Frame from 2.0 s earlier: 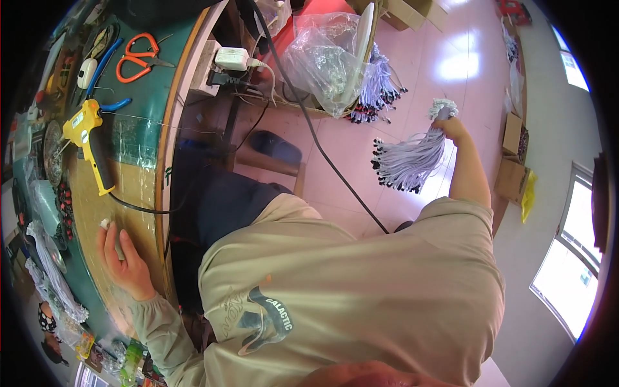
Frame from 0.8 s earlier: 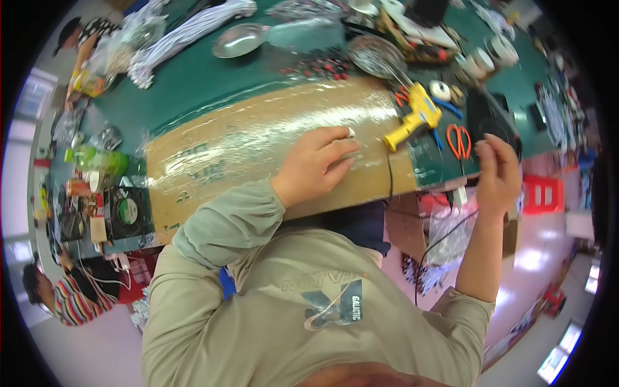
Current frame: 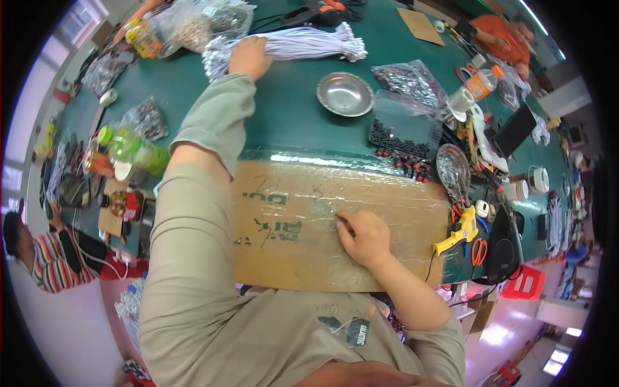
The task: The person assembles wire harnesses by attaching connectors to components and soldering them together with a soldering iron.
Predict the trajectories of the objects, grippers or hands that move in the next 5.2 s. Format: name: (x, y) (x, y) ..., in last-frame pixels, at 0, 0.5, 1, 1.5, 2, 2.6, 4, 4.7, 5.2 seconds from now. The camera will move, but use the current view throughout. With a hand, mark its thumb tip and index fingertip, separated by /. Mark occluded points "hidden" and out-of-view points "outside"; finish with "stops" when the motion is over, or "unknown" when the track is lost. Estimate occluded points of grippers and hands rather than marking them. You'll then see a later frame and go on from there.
white cable bundle with white connectors: (285, 46) (279, 45) (276, 54) (274, 55) (280, 54) (335, 204) (330, 194) (334, 192) (330, 207)
thin rubber band: hidden hidden hidden hidden hidden (387, 196) (386, 156) (386, 173) (408, 170)
left hand: (272, 55)/(267, 40) (307, 57)/(310, 33) (303, 55)/(308, 45) (307, 56)/(315, 44) (317, 49)/(320, 29) (362, 218)/(362, 181) (372, 183)/(371, 165) (369, 181)/(370, 167) (370, 200)/(375, 188)
right hand: (344, 223)/(345, 216) (340, 225)/(340, 216) (335, 225)/(336, 218) (343, 223)/(342, 217) (339, 219)/(340, 210) (386, 230)/(389, 223) (389, 171)/(394, 168) (390, 190)/(392, 188) (415, 179)/(415, 173)

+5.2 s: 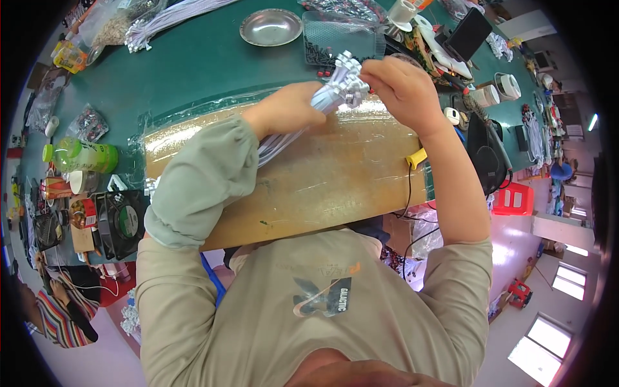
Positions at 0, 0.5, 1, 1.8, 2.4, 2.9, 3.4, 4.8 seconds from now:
white cable bundle with white connectors: (280, 138) (277, 137) (274, 132) (255, 121) (247, 114) (256, 120) (262, 143) (262, 143)
thin rubber band: (356, 77) (373, 81) hidden hidden hidden hidden hidden hidden
clear plastic bag: (87, 124) (87, 124) (87, 124) (87, 124) (87, 124) (87, 124) hidden (45, 98)
batch of red and black switches: (88, 126) (88, 126) (88, 126) hidden hidden hidden hidden (57, 99)
left hand: (323, 121)/(326, 109) (319, 111)/(321, 88) (311, 101)/(312, 87) (301, 147)/(321, 117) (288, 130)/(299, 104) (302, 147)/(307, 94) (314, 126)/(313, 73) unknown
right hand: (366, 84)/(363, 78) (372, 81)/(372, 81) (346, 93)/(331, 75) (323, 112)/(314, 109) (498, 153)/(498, 144) (508, 235)/(506, 234) (470, 206)/(476, 204) (503, 176)/(509, 157)

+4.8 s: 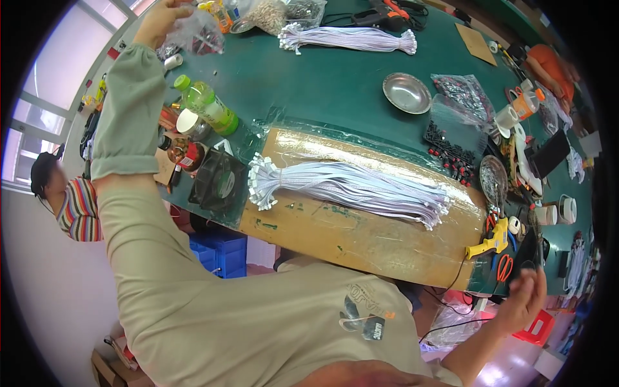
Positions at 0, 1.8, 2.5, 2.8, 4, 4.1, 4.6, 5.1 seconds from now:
clear plastic bag: (196, 34) (476, 160) (491, 161) (497, 167) (487, 176) (488, 174) (548, 340) (450, 324)
batch of red and black switches: (203, 43) (469, 182) (451, 183) stops
left hand: (194, 9)/(197, 1) (460, 150)/(462, 144) (400, 137)/(397, 126) (423, 162)/(425, 155) (460, 145)/(468, 147) (461, 145)/(468, 146) (421, 113)/(425, 98) (420, 160)/(420, 132)
right hand: (529, 282)/(539, 268) (496, 193)/(507, 169) (518, 177)/(520, 156) (531, 183)/(531, 165) (504, 223)/(514, 199) (503, 223)/(512, 201) (549, 336)/(553, 328) (469, 332)/(454, 326)

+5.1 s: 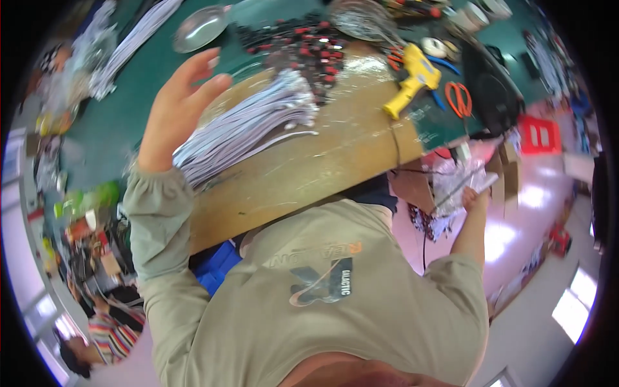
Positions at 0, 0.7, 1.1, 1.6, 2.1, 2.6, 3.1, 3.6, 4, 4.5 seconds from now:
white cable bundle with white connectors: (232, 134) (211, 151) (189, 125) (191, 127) (191, 123) (200, 121) stops
batch of red and black switches: (311, 56) (311, 56) (311, 56) (311, 56) (301, 46) (291, 47) (279, 61) stops
left hand: (224, 78)/(215, 54) (249, 147)/(242, 109) (217, 119)/(209, 87) (262, 133)/(227, 84) (243, 93)/(230, 71) (237, 99)/(233, 91) (238, 109)/(235, 96) (251, 110)/(256, 107) (253, 117)/(258, 111) (252, 122)/(252, 115)
right hand: (488, 186)/(469, 187) (440, 93)/(439, 81) (312, 111)/(310, 90) (291, 125)/(284, 99) (268, 97)/(259, 68) (297, 76)/(295, 59) (283, 27)/(279, 18) (271, 32)/(269, 22) (256, 101)/(258, 95) (261, 102)/(265, 95)

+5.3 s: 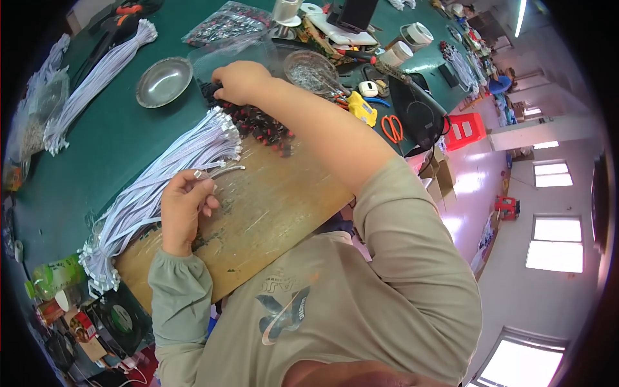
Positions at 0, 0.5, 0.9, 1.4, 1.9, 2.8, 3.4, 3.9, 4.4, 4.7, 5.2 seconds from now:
small black LED component: hidden hidden hidden (228, 147) (225, 160) (226, 164) (227, 171) (227, 183) hidden hidden hidden
black push-button switch: hidden hidden hidden hidden hidden hidden hidden hidden hidden (280, 128) (250, 140)
left hand: (208, 182)/(206, 177) (204, 174)/(200, 169) (201, 178)/(198, 175) (207, 175)/(207, 174) (218, 182)/(217, 177) (218, 180)/(217, 177) (226, 188)/(224, 179) (226, 191)/(221, 185) (219, 179)/(217, 175) (213, 174)/(213, 171) (216, 175)/(217, 168)
right hand: (219, 92)/(222, 81) (229, 84)/(225, 82) (223, 84)/(219, 84) (235, 144)/(226, 137) (231, 160)/(223, 142) (232, 163)/(224, 142) (232, 175)/(227, 162) (236, 181)/(235, 176) (260, 142)/(264, 127) (279, 133)/(284, 120) (257, 141)/(246, 134)

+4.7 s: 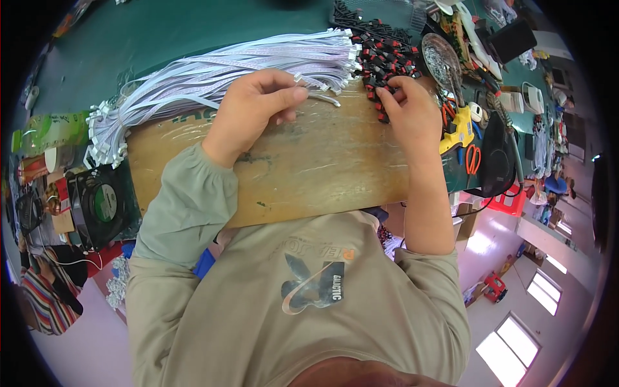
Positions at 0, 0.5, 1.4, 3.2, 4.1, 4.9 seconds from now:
black push-button switch: (385, 91) (362, 83) (326, 93) (326, 95) (320, 94) (313, 96)
right hand: (382, 95)/(393, 86) (371, 89)/(359, 75) (335, 96)/(329, 86) (331, 101)/(329, 89) (327, 98)/(321, 85) (325, 102)/(317, 86)

